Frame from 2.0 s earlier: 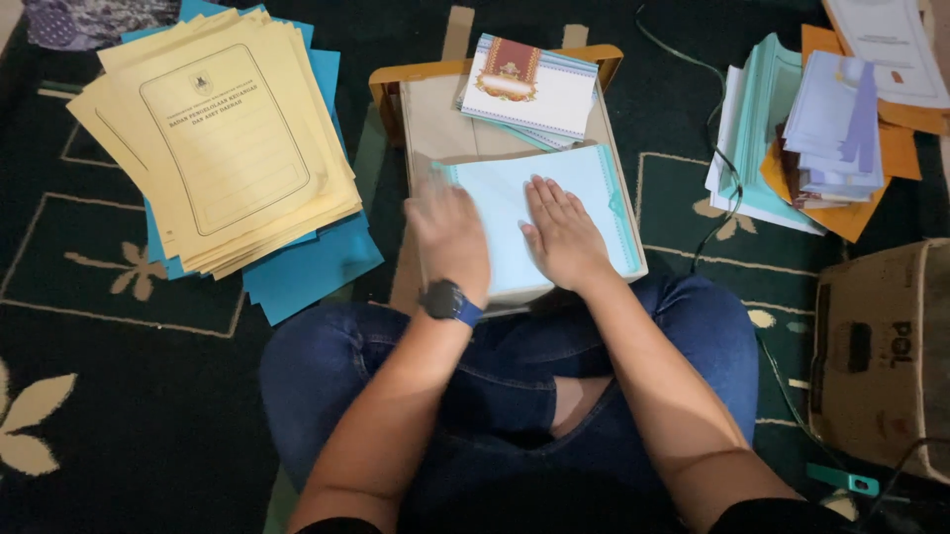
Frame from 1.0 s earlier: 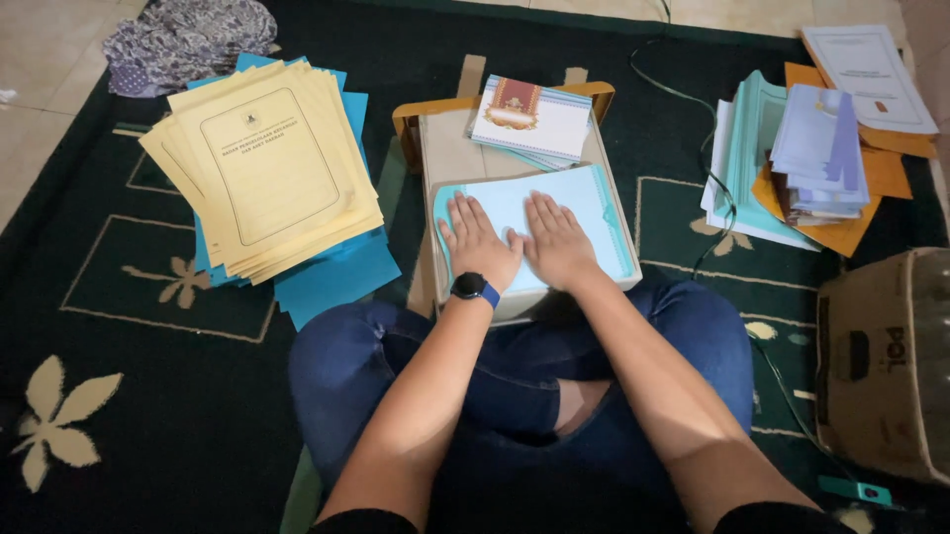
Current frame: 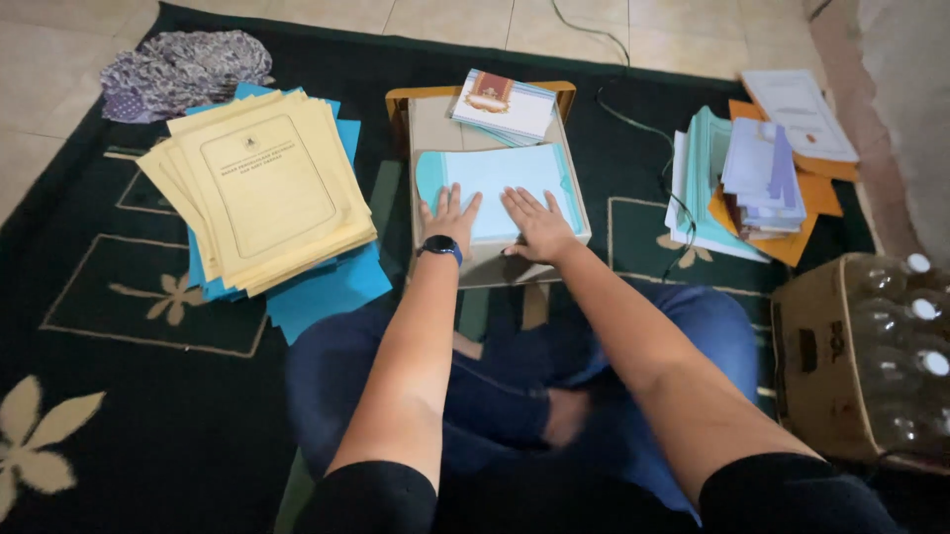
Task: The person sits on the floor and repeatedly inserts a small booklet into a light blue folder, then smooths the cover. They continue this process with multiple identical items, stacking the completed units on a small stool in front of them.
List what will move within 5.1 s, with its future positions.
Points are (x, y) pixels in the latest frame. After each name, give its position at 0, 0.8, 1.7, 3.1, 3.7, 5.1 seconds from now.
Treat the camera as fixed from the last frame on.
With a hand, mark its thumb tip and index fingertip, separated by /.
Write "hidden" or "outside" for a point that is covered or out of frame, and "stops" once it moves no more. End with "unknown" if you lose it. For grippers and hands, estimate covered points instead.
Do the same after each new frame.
small wooden stool with cardboard box top: (487, 171) (475, 172) (495, 229) (496, 211) stops
folded invitation card, light blue inside: (505, 104) (505, 104) (505, 104) (505, 104) (521, 135) (482, 208)
left hand: (470, 258)/(477, 195) (456, 205)/(450, 186) (453, 273)/(430, 246) (477, 244)/(453, 208) (468, 244)/(465, 223) (461, 234)/(460, 231)
right hand: (506, 255)/(502, 194) (512, 199)/(521, 185) (531, 276)/(560, 240) (501, 231)/(506, 231) (526, 161)/(528, 162) (474, 265)/(512, 213)

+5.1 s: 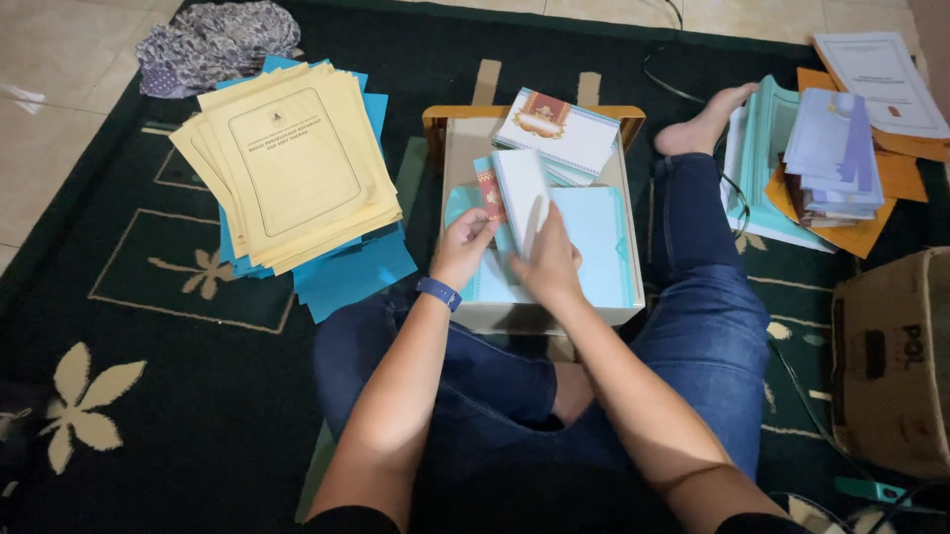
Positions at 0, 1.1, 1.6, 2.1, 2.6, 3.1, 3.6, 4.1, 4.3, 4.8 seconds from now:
folded invitation card, light blue inside: (520, 200) (546, 235) (549, 236) (542, 238) (536, 239) (536, 239) (532, 244) stops
left hand: (496, 225)/(495, 222) (479, 226)/(491, 211) (494, 228)/(491, 210) (467, 229)/(460, 216) (513, 230)/(490, 200) (511, 226)/(483, 195) (504, 226)/(477, 196) (497, 230)/(487, 201) (511, 243)/(510, 212) (505, 227)/(485, 197)
right hand: (510, 258)/(550, 204) (544, 255)/(551, 222) (542, 253)/(541, 221) (537, 254)/(545, 221) (537, 254)/(544, 222) (526, 236)/(535, 204) (522, 246)/(526, 211) (534, 229)/(541, 199) (532, 228)/(538, 198) (538, 239)/(532, 209)

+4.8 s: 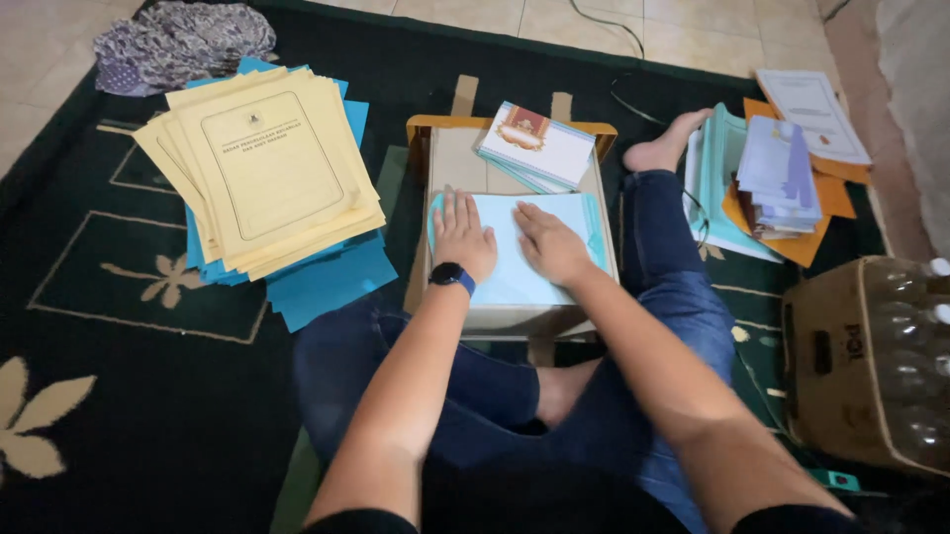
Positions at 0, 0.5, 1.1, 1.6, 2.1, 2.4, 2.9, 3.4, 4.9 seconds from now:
folded invitation card, light blue inside: (518, 248) (523, 269) (523, 269) (523, 269) (523, 269) hidden hidden hidden hidden
folded invitation card, light blue inside: (537, 144) (536, 139) (547, 174) (537, 191) (540, 199) (534, 230) (533, 233) (532, 236) (524, 243)
left hand: (490, 227)/(469, 197) (491, 228)/(470, 195) (478, 201)/(484, 197) (497, 214)/(495, 208) (462, 220)/(451, 188) (481, 237)/(451, 207) (453, 229)/(444, 223) (452, 242)/(441, 239) (488, 224)/(465, 193)
right hand: (523, 240)/(516, 210) (540, 174)/(548, 157) (586, 193)/(575, 210) (554, 227)/(571, 217) (577, 229)/(578, 222) (584, 258)/(608, 213) (587, 254)/(603, 216) (594, 249)/(605, 224) (509, 228)/(517, 201)

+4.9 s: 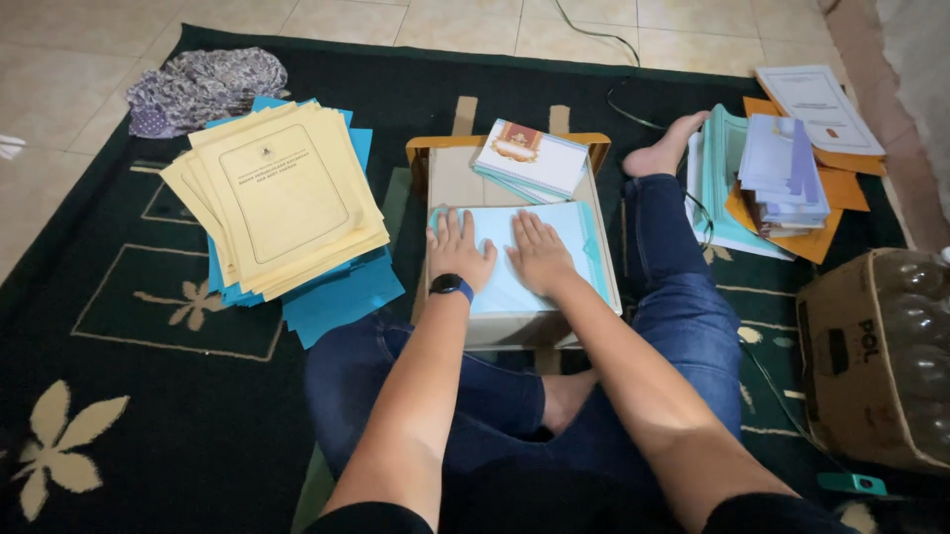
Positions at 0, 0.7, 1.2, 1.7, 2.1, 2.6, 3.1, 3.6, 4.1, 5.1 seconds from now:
folded invitation card, light blue inside: (531, 157) (531, 157) (527, 152) (527, 150) (531, 184) (525, 216) (543, 201) (538, 248) (535, 248) (526, 250)
left hand: (488, 242)/(465, 215) (487, 244)/(465, 216) (487, 244)/(465, 215) (485, 244)/(464, 216) (478, 244)/(484, 237) (485, 232)/(481, 228) (482, 220)/(487, 214) (489, 261)/(449, 235) (460, 256)/(445, 253) (487, 243)/(481, 233)
right hand: (508, 245)/(516, 219) (507, 258)/(516, 229) (543, 192)/(549, 170) (553, 176)/(553, 175) (571, 225)/(571, 211) (556, 250)/(564, 223) (547, 257)/(548, 244) (582, 279)/(592, 276) (582, 276)/(597, 270) (522, 251)/(525, 225)

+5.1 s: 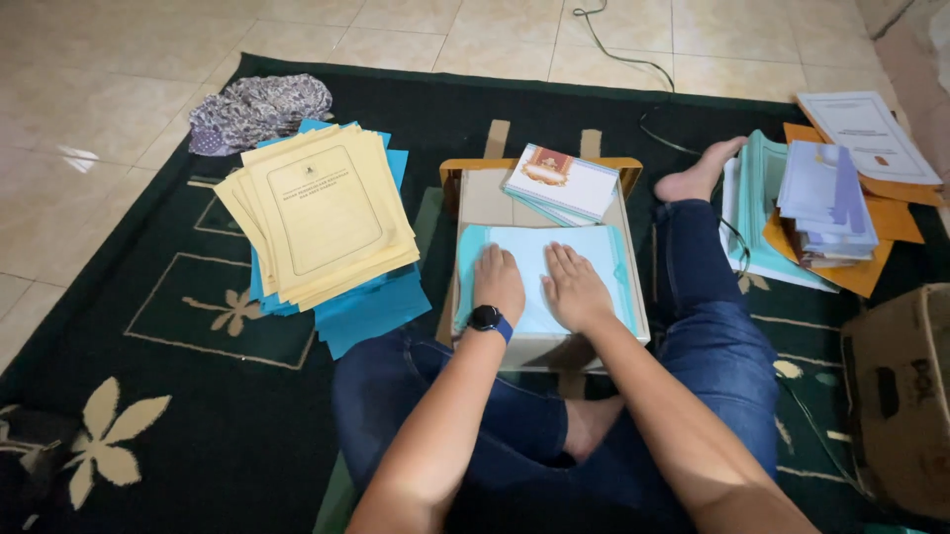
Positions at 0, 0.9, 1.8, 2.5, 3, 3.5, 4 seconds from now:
folded invitation card, light blue inside: (563, 181) (563, 181) (568, 159) (553, 241) (561, 239) (545, 267) (545, 270)
left hand: (510, 265)/(504, 254) (524, 273)/(500, 240) (519, 267)/(503, 243) (513, 270)/(506, 233) (538, 246)/(515, 231) (474, 266)/(461, 258) (472, 275)/(453, 259)
right hand: (544, 275)/(549, 248) (562, 294)/(557, 281) (600, 181)/(600, 180) (584, 279)/(591, 270) (572, 286)/(569, 275) (600, 290)/(624, 267) (597, 304)/(625, 261)

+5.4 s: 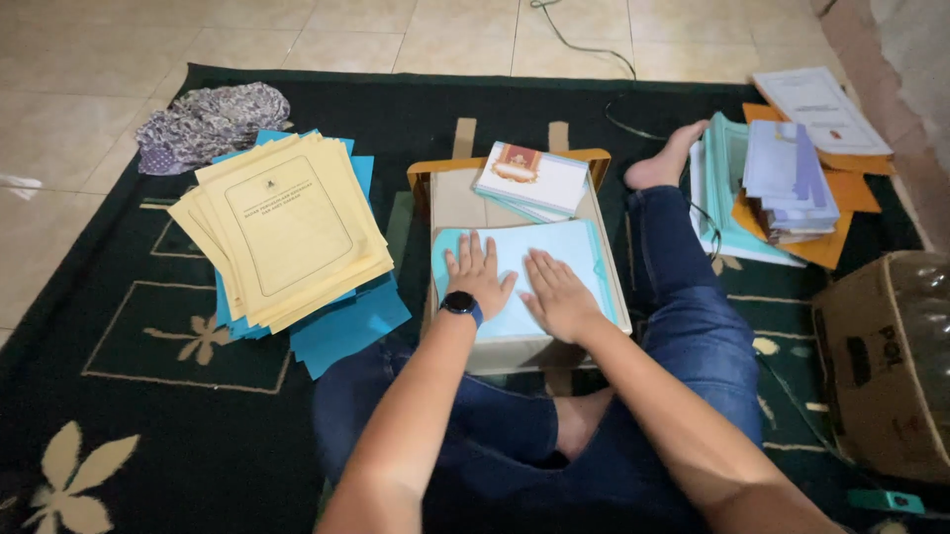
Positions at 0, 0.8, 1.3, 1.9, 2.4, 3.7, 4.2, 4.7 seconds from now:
folded invitation card, light blue inside: (533, 178) (533, 178) (538, 171) (551, 162) (542, 231) (531, 263) (531, 267) (527, 270)
left hand: (510, 274)/(487, 243) (505, 272)/(490, 240) (506, 269)/(492, 239) (497, 265)/(492, 244) (514, 246)/(516, 236) (460, 265)/(445, 257) (461, 270)/(439, 257) (501, 258)/(479, 232)
right hand: (524, 293)/(527, 259) (519, 237)/(534, 203) (547, 209)/(549, 190) (585, 161)/(587, 156) (681, 102)/(684, 97) (589, 267)/(605, 248) (533, 277)/(527, 248) (527, 280)/(528, 250)

